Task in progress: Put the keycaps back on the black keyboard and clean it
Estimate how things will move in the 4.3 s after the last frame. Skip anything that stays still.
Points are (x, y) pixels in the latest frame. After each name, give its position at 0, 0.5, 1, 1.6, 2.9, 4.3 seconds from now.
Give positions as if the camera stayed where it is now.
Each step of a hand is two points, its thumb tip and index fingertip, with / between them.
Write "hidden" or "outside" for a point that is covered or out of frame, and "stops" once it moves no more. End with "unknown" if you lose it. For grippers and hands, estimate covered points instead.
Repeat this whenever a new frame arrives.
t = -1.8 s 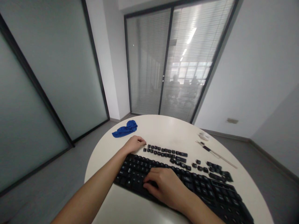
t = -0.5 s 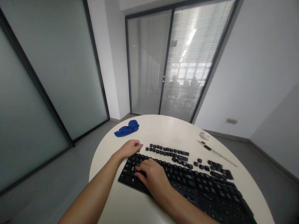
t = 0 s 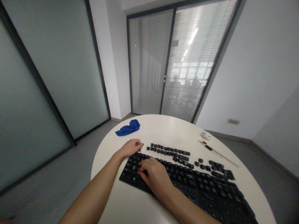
left hand: (144, 144)/(141, 149) (144, 144)/(141, 149) (144, 144)/(141, 150) (144, 144)/(141, 150) (146, 146)/(146, 144) (150, 145)/(150, 150)
right hand: (141, 172)/(140, 173) (142, 171)/(137, 171) (142, 171)/(138, 172) (142, 171)/(139, 171) (140, 174)/(137, 172) (152, 161)/(149, 159)

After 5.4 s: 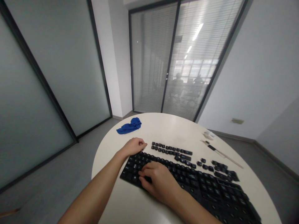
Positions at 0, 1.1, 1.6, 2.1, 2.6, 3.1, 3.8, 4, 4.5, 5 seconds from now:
black keycap: (153, 143) (153, 143) (153, 143) (154, 145) (158, 150) (148, 165) (143, 169) (142, 169) (142, 169) hidden
left hand: (147, 144)/(144, 148) (151, 142)/(152, 140) (153, 142)/(153, 143) (155, 144)/(154, 146) (159, 149)/(157, 152) (148, 148)/(147, 148) (147, 155)/(145, 154) (146, 155)/(145, 154) (146, 155)/(145, 154) (149, 151)/(145, 153)
right hand: (141, 178)/(137, 177) (141, 184)/(139, 178) (141, 192)/(140, 177) (158, 157)/(155, 153) (160, 155)/(157, 150) (149, 169)/(148, 166) (145, 171)/(142, 172) (144, 171)/(140, 170) (144, 171)/(140, 172) (144, 176)/(141, 172)

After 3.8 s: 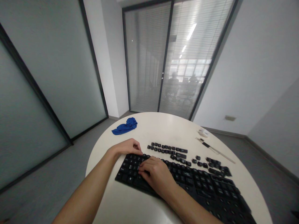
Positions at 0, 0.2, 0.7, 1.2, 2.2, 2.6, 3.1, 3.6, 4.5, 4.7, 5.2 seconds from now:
black keycap: (149, 147) (149, 147) (149, 147) (149, 147) (149, 147) (151, 148) (153, 153) (140, 176) stops
left hand: (143, 155)/(141, 154) (142, 155)/(141, 154) (142, 155)/(141, 154) (145, 151)/(141, 153) (149, 147)/(149, 147) (150, 149)/(150, 149) (152, 154)/(151, 154) (142, 145)/(138, 152) stops
right hand: (141, 172)/(138, 173) (140, 171)/(136, 171) (140, 172)/(136, 172) (140, 176)/(137, 173) (142, 178)/(137, 171) (155, 157)/(152, 150) (155, 157)/(151, 153) (141, 180)/(139, 176) (141, 178)/(138, 180) stops

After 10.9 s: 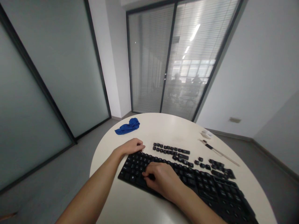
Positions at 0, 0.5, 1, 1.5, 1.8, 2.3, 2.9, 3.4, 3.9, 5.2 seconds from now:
black keycap: (155, 144) (155, 144) (155, 144) (155, 144) (155, 144) (155, 144) (155, 144) (155, 144) (157, 148) (149, 167)
left hand: (145, 147)/(140, 152) (145, 147)/(140, 152) (145, 147)/(140, 152) (144, 147)/(140, 152) (144, 147)/(140, 152) (145, 147)/(140, 152) (153, 144)/(154, 140) (155, 143)/(155, 144) (156, 148)/(156, 150) (150, 145)/(148, 150)
right hand: (148, 178)/(143, 178) (147, 178)/(142, 179) (149, 177)/(144, 176) (145, 176)/(143, 176) (146, 178)/(141, 179) (144, 181)/(144, 185) (147, 180)/(144, 179) (150, 181)/(146, 176) (161, 157)/(158, 149) (150, 170)/(147, 169)

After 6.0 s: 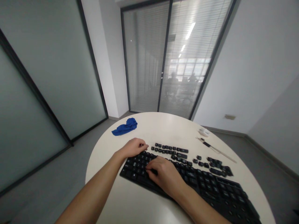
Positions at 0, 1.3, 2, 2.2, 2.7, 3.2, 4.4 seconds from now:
black keycap: (153, 148) (153, 148) (152, 146) (156, 153) (156, 157) (148, 174) (148, 177)
left hand: (148, 146)/(146, 151) (153, 148)/(153, 147) (151, 146)/(150, 147) (155, 153)/(155, 153) (155, 156)/(155, 157) (145, 144)/(144, 147) (145, 145)/(145, 147)
right hand: (150, 171)/(145, 171) (150, 175)/(147, 175) (160, 158)/(155, 153) (159, 158)/(154, 150) (159, 159)/(152, 153) (151, 178)/(148, 173) (150, 181)/(149, 184)

